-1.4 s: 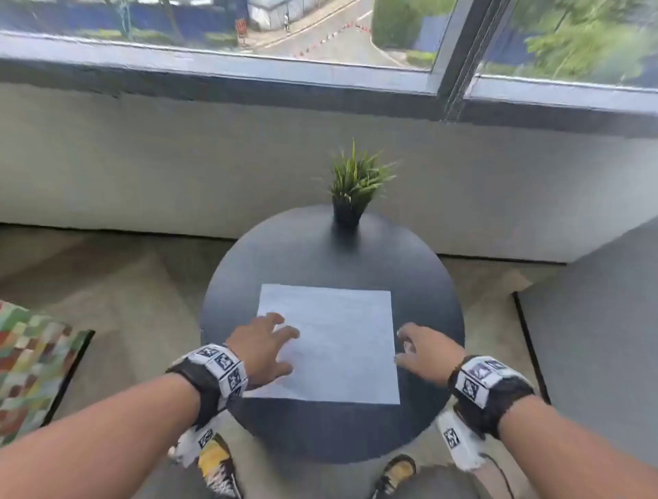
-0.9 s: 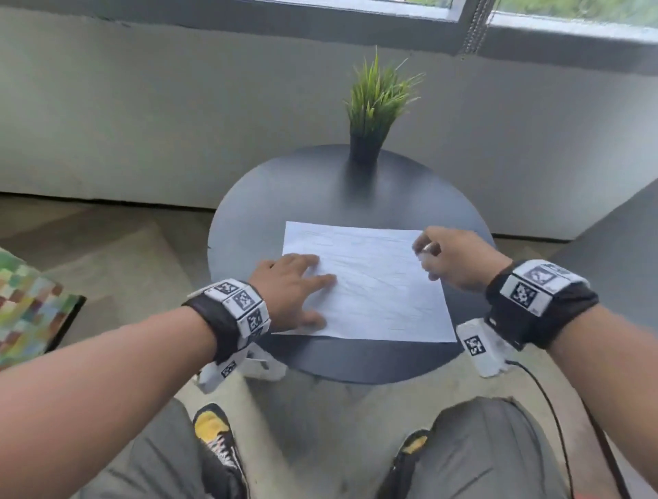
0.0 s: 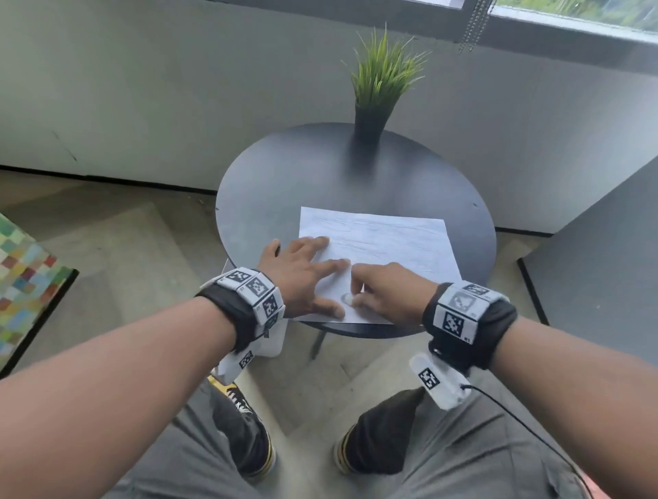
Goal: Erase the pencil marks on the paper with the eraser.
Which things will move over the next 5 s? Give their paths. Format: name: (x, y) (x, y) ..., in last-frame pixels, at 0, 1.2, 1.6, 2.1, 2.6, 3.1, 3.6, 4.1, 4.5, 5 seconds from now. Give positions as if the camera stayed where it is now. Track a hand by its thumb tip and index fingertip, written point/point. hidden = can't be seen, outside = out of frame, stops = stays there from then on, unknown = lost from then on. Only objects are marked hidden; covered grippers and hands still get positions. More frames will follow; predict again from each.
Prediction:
white paper sheet with pencil scribbles: (376, 263) (373, 254) (373, 253) (366, 247) (364, 247) (362, 249) (360, 253) stops
small white eraser: (349, 299) (377, 271) (372, 279) (357, 290) (373, 267) (388, 273) (381, 277) (375, 281) (392, 268) (361, 313)
left hand: (348, 310)/(348, 257) (355, 328)/(350, 261) (358, 328)/(350, 262) (356, 315)/(354, 255) (357, 315)/(357, 256) (359, 317)/(362, 255) (356, 326)/(364, 261) (358, 326)/(368, 261) stops
right hand: (348, 296)/(360, 292) (375, 270)/(384, 269) (373, 282)/(381, 279) (357, 292)/(369, 289) (372, 266)/(383, 266) (388, 269)/(402, 274) (365, 282)/(373, 279) (375, 282)/(386, 279) (391, 265)/(405, 267) (366, 313)/(378, 312)

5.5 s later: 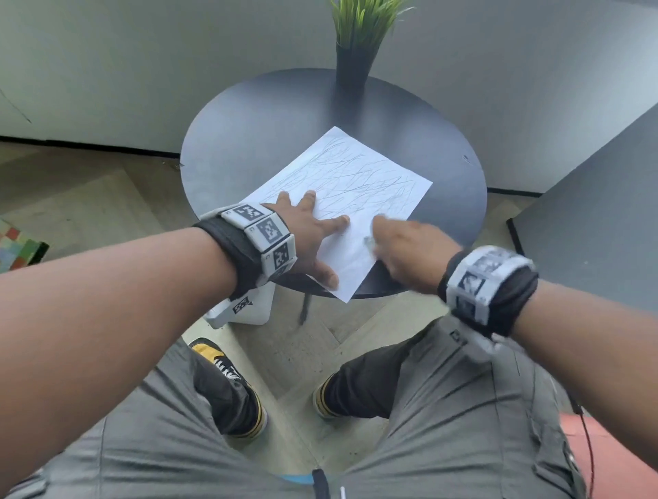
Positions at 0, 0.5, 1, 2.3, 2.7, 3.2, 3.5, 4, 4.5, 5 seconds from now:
white paper sheet with pencil scribbles: (335, 205) (321, 203) (321, 202) (323, 216) stops
small white eraser: (370, 244) (373, 228) (381, 222) (380, 214) (363, 228) (380, 219) (375, 227) (342, 274) (366, 237) (348, 251)
left hand: (344, 284)/(350, 218) (352, 281)/(345, 223) (350, 290)/(364, 214) (323, 273)/(331, 219) (333, 292)/(345, 220) (340, 291)/(361, 216) (338, 293)/(361, 219) (335, 292)/(358, 218) (334, 291)/(357, 217) (333, 291)/(351, 212)
right hand: (375, 241)/(387, 241) (367, 226)/(382, 225) (374, 220)/(387, 220) (376, 212)/(389, 214) (364, 226)/(371, 225) (376, 216)/(386, 217) (371, 225)/(379, 225) (345, 278)/(349, 272) (364, 235)/(372, 234) (351, 252)/(353, 247)

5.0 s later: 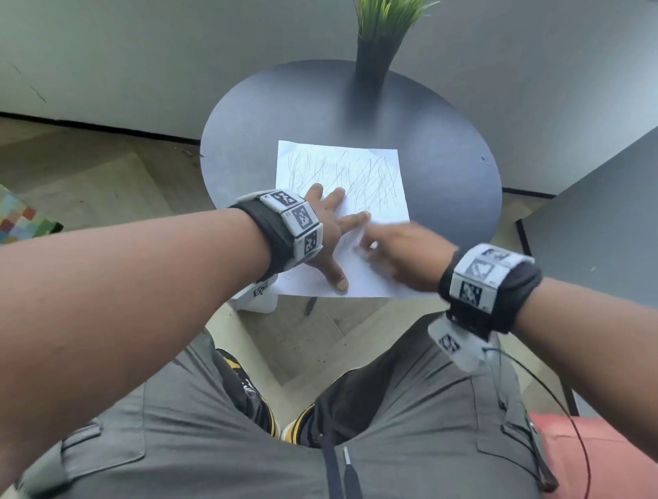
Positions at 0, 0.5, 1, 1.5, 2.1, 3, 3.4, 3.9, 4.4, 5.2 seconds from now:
white paper sheet with pencil scribbles: (342, 213) (344, 213) (345, 215) (350, 218) (352, 214) (354, 209) (355, 210) (355, 211) (355, 212) (365, 208)
small white eraser: (363, 250) (370, 238) (376, 227) (348, 254) (358, 247) (371, 236) (353, 279) (392, 236) (369, 271) (372, 237)
left hand: (347, 288)/(367, 211) (346, 290)/(362, 210) (345, 291)/(358, 209) (342, 291)/(357, 214) (346, 289)/(361, 214) (349, 287)/(363, 207) (347, 286)/(363, 207) (349, 287)/(363, 207) (350, 287)/(363, 208) (352, 285)/(349, 206)
right hand: (367, 251)/(368, 246) (366, 255)/(362, 250) (374, 225)/(383, 226) (350, 254)/(351, 241) (360, 244)/(359, 234) (374, 236)/(378, 234) (359, 280)/(367, 279) (392, 232)/(403, 235) (370, 267)/(387, 270) (369, 232)/(382, 235)

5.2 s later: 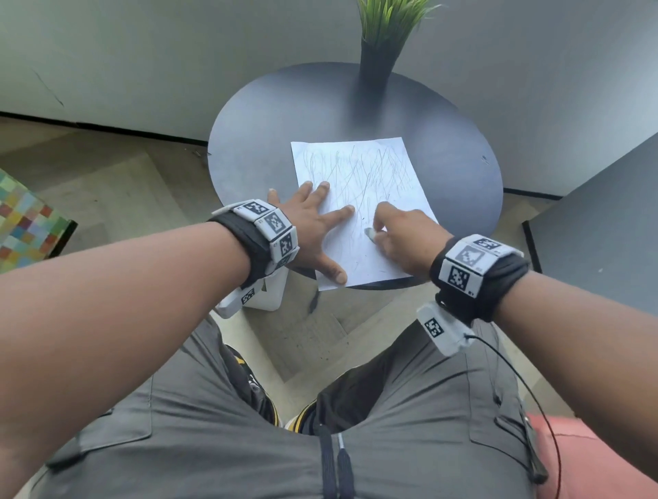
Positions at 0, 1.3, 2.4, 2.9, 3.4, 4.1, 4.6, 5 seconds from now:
white paper sheet with pencil scribbles: (365, 206) (366, 207) (367, 207) (375, 205) (375, 204) (379, 205) stops
small white eraser: (371, 234) (363, 221) (351, 266) (382, 239) (349, 230) (346, 216) (339, 240) (333, 261)
right hand: (368, 229)/(381, 232) (364, 220)/(371, 217) (359, 262)/(366, 264) (378, 235)/(392, 238) (344, 225)/(357, 224) (347, 212)/(357, 210) (330, 263)/(338, 258) (336, 254)/(348, 254)

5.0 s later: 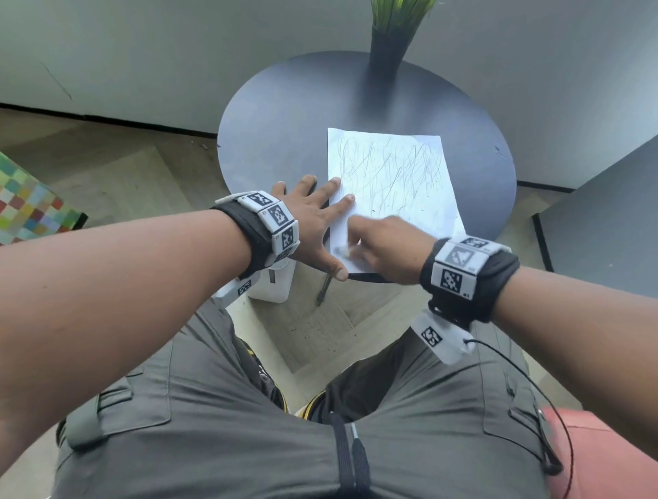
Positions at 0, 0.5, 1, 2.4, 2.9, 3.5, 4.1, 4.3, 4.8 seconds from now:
white paper sheet with pencil scribbles: (393, 197) (392, 198) (394, 198) (396, 199) (394, 199) (401, 222) (406, 233) stops
small white eraser: (344, 252) (355, 233) (359, 250) (375, 249) (393, 251) (376, 224) (352, 228) (355, 218) (347, 229)
left hand: (351, 275)/(351, 195) (350, 275)/(350, 194) (352, 278)/(357, 199) (364, 271)/(370, 214) (363, 271)/(370, 213) (364, 266)/(364, 208) (352, 275)/(351, 197) stops
right hand: (347, 245)/(359, 245) (354, 229)/(371, 232) (357, 246)/(374, 247) (376, 245)/(379, 246) (399, 249)/(397, 248) (371, 222)/(385, 216) (345, 226)/(357, 223) (350, 219)/(358, 214) (345, 228)/(350, 221)

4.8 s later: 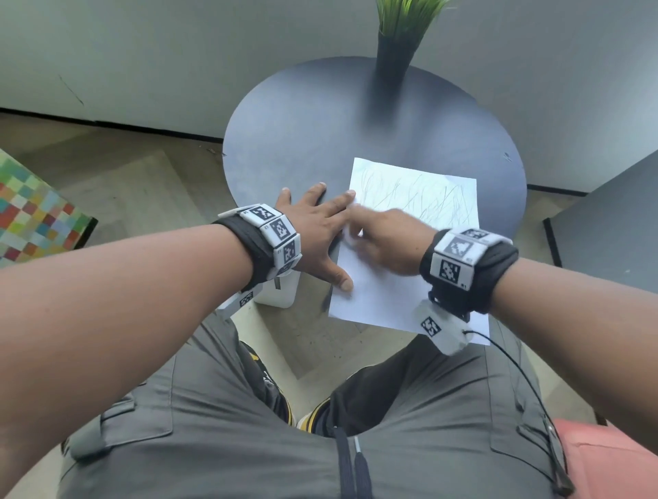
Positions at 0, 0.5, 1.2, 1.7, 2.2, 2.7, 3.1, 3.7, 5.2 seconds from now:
white paper sheet with pencil scribbles: (413, 243) (412, 243) (412, 242) (412, 243) (410, 242) (402, 239) stops
small white eraser: (352, 238) (356, 244) (371, 228) (372, 233) (360, 258) (375, 226) (364, 252) (387, 232) (377, 267)
left hand: (354, 289)/(357, 206) (355, 288)/(360, 207) (355, 288)/(366, 212) (355, 288)/(365, 211) (355, 290)/(368, 211) (369, 282)/(352, 218) (365, 287)/(368, 213) (365, 288)/(374, 212) (366, 288)/(383, 218)
right hand: (350, 237)/(355, 230) (354, 244)/(359, 238) (366, 229)/(375, 225) (367, 231)/(379, 230) (358, 253)/(373, 252) (376, 224)/(386, 222) (363, 250)/(368, 247) (380, 229)/(388, 227) (374, 264)/(380, 260)

